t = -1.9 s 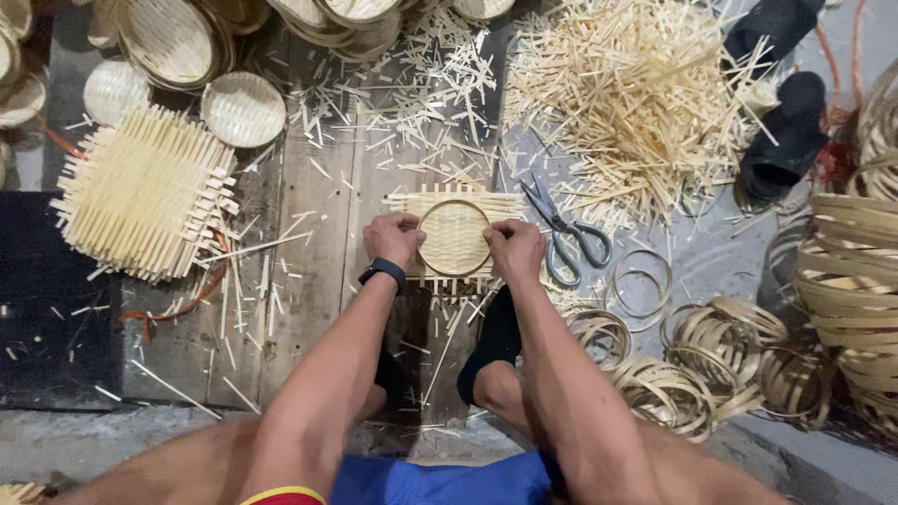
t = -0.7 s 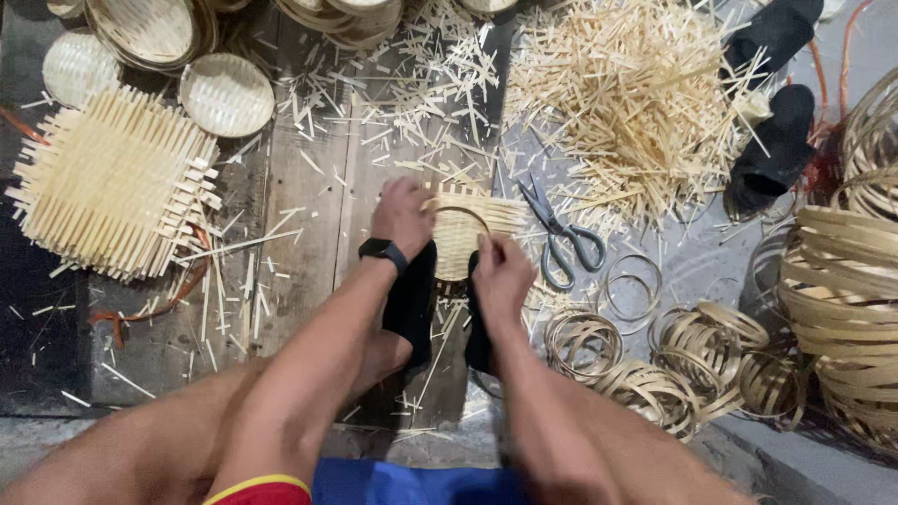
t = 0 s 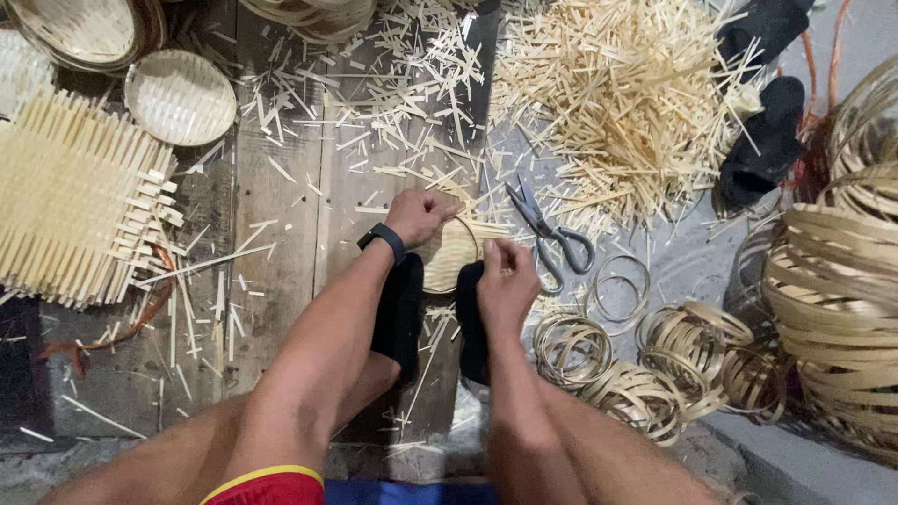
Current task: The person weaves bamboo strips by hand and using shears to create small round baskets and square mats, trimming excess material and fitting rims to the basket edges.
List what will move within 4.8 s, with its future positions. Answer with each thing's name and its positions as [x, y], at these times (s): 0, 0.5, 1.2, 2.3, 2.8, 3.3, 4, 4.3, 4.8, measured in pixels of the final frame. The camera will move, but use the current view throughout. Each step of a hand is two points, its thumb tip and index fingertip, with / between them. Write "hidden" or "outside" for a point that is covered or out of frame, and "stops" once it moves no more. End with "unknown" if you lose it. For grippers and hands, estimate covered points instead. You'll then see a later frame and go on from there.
woven bamboo mat for a small basket: [452, 252] [451, 255] [442, 240] [454, 227] [457, 228] [451, 233] [450, 241] [448, 239] [457, 241]
metal shears: [544, 234] [544, 234] [544, 234] [563, 272] [516, 250] [520, 249] [511, 244] [528, 253] [517, 248]
left hand: [454, 208]/[437, 219] [453, 211]/[450, 210] [421, 213]/[415, 209] [461, 278]/[474, 234] [463, 259]/[464, 225] [449, 260]/[462, 221] [462, 260]/[462, 225] [445, 265]/[470, 229] [472, 269]/[464, 234]
right hand: [486, 252]/[482, 265] [481, 241]/[483, 250] [711, 313]/[716, 308] [542, 311]/[562, 308] [527, 275]/[550, 260] [539, 274]/[558, 260] [521, 266]/[553, 254] [535, 274]/[562, 259] [541, 272]/[553, 256]

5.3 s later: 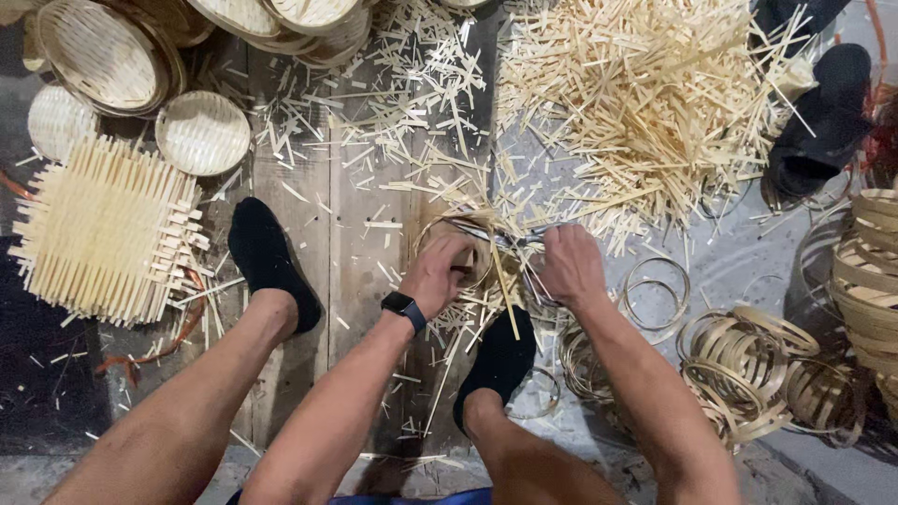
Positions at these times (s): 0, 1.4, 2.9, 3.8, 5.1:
woven bamboo mat for a small basket: [455, 250] [454, 252] [467, 269] [427, 248] [417, 283]
thin bamboo rim ring: hidden hidden [467, 269] hidden [417, 283]
metal shears: [519, 243] [514, 246] [599, 243] stops
round wooden mold with block handle: [455, 254] [454, 257] [466, 270] [423, 250] [499, 281]
left hand: [450, 272]/[469, 241] [445, 278]/[476, 248] [441, 250]/[430, 241] [405, 266]/[410, 269] [415, 245]/[403, 249]
right hand: [545, 252]/[560, 250] [534, 259]/[557, 238] [496, 247]/[499, 250] [461, 273]/[471, 276] [524, 280]/[521, 279]

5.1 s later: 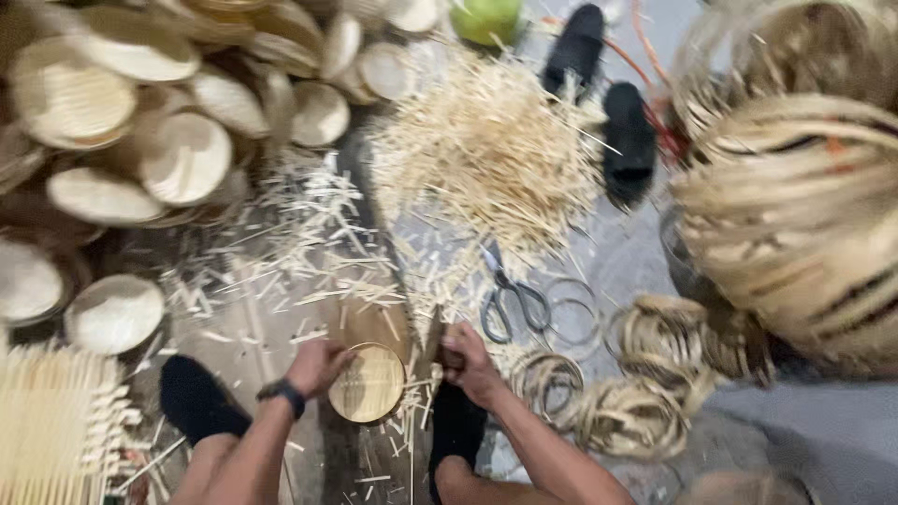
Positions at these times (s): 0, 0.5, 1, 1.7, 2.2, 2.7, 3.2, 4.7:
round wooden mold with block handle: [432, 351] [424, 342] [379, 338] [396, 339] [377, 334] [377, 334] hidden hidden
square woven bamboo mat: [49, 421] [49, 421] [49, 421] outside [52, 449] [57, 394] [364, 344] [361, 337]
square woven bamboo mat: hidden hidden hidden [27, 445] [108, 418] [127, 357] [247, 260] [247, 260]
left hand: [352, 348]/[345, 356] [304, 247]/[328, 258] [265, 345]/[242, 338] outside [21, 479]/[3, 492] [28, 443]/[11, 440] [321, 353]/[313, 340] [384, 374]/[371, 378]
right hand: [449, 341]/[449, 341] [438, 337]/[435, 339] [398, 344]/[397, 345] [424, 352]/[429, 363] [436, 328]/[431, 334] [446, 320]/[439, 322] [448, 310]/[423, 303] [411, 319]/[419, 302]

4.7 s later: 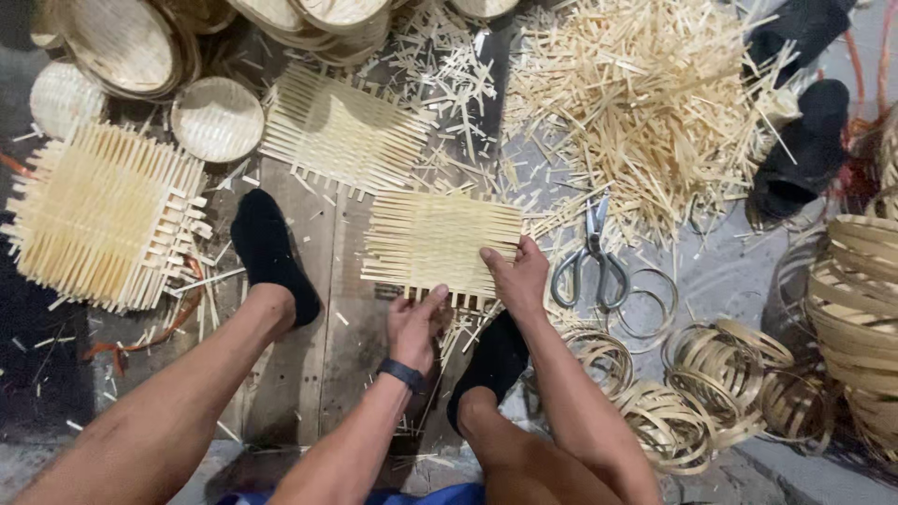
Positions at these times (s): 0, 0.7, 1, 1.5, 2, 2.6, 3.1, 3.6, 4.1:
thin bamboo rim ring: [647, 299] [647, 299] [671, 296] [562, 267] [478, 317] [458, 263] [457, 369] [439, 280] [448, 306]
left hand: [437, 288]/[419, 286] [443, 292]/[437, 294] [503, 336]/[491, 348] [525, 222]/[533, 246] [472, 243]/[439, 274] [418, 218]/[445, 248] [407, 208]/[439, 286] [362, 200]/[387, 225] [418, 217]/[401, 237]
right hand: [485, 248]/[497, 235] [650, 298]/[668, 305] [707, 302]/[712, 306] [617, 240]/[612, 247] [507, 243]/[534, 291] [477, 270]/[486, 246] [422, 315]/[427, 302] [528, 243]/[492, 258] [507, 227]/[515, 278]

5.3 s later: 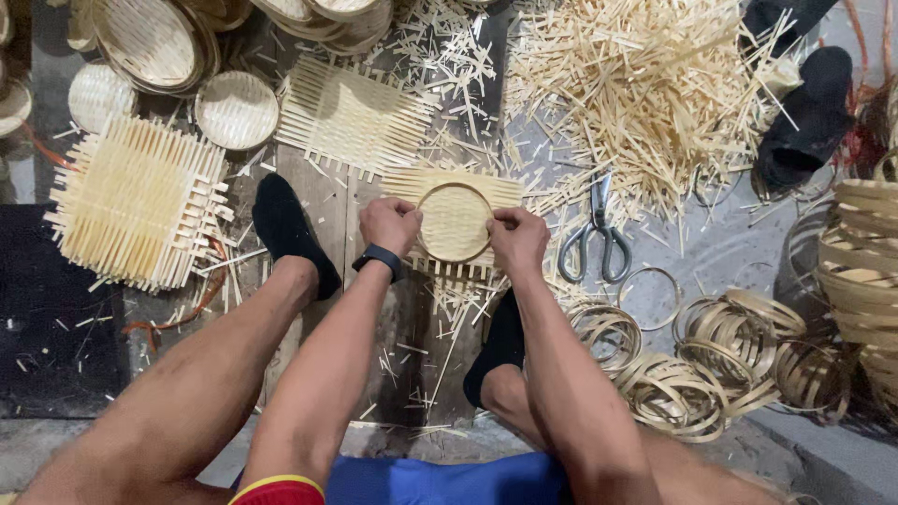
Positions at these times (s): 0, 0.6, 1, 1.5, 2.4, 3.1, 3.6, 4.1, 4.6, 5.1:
metal shears: [596, 227] [596, 227] [596, 227] [596, 227] [596, 227] [579, 249] [581, 277] [513, 273] [514, 246] [518, 245]
round wooden mold with block handle: hidden hidden hidden hidden hidden [463, 258] [461, 232] [452, 236] stops
square woven bamboo mat: [453, 219] [453, 219] [453, 219] [453, 223] [460, 220] [488, 263] [485, 218] [465, 222] [466, 221] [462, 226]
left hand: [418, 211]/[411, 209] [420, 216]/[412, 208] [420, 216]/[414, 207] [465, 193]/[465, 183] [462, 192]/[449, 202] [453, 278]/[473, 266] [453, 257]/[470, 218] [464, 249]/[446, 223] [470, 251]/[454, 219] [450, 260]/[469, 223]
right hand: [491, 220]/[497, 214] [492, 219]/[495, 216] [491, 224]/[495, 221] [460, 252]/[452, 275] [480, 209]/[495, 232] [566, 282]/[596, 265] [563, 305]/[579, 302] [511, 295]/[539, 284] [525, 265]/[552, 251] [541, 260]/[557, 249]

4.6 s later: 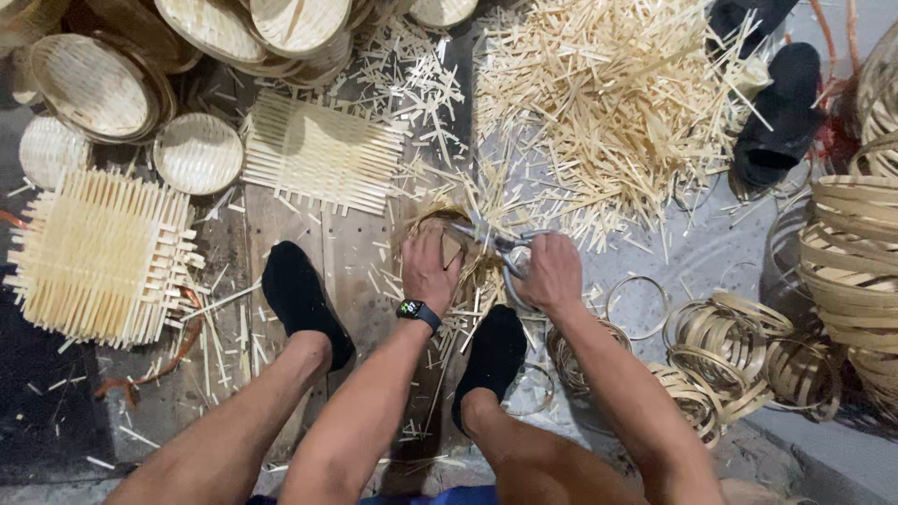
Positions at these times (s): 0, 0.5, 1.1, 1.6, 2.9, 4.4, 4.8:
metal shears: [502, 248] [507, 246] [518, 247] [519, 251] [546, 245] [570, 237] [570, 237]
round wooden mold with block handle: [442, 245] [439, 250] [443, 252] [448, 255] [452, 259] [443, 273] [458, 268]
square woven bamboo mat: [442, 238] [436, 245] [438, 244] [446, 245] [452, 259] [443, 273] [430, 246]
thin bamboo rim ring: hidden hidden hidden hidden hidden [443, 273] [430, 249]
left hand: [457, 257]/[439, 226] [438, 268]/[455, 229] [441, 269]/[454, 234] [463, 269]/[472, 240] [453, 279]/[477, 264] [424, 284]/[426, 293] [445, 267]/[445, 258]
right hand: [514, 268]/[542, 252] [531, 261]/[547, 248] [536, 260]/[557, 246] [529, 269]/[556, 250] [564, 259]/[582, 254] [472, 278]/[478, 284] [459, 282]/[475, 275]

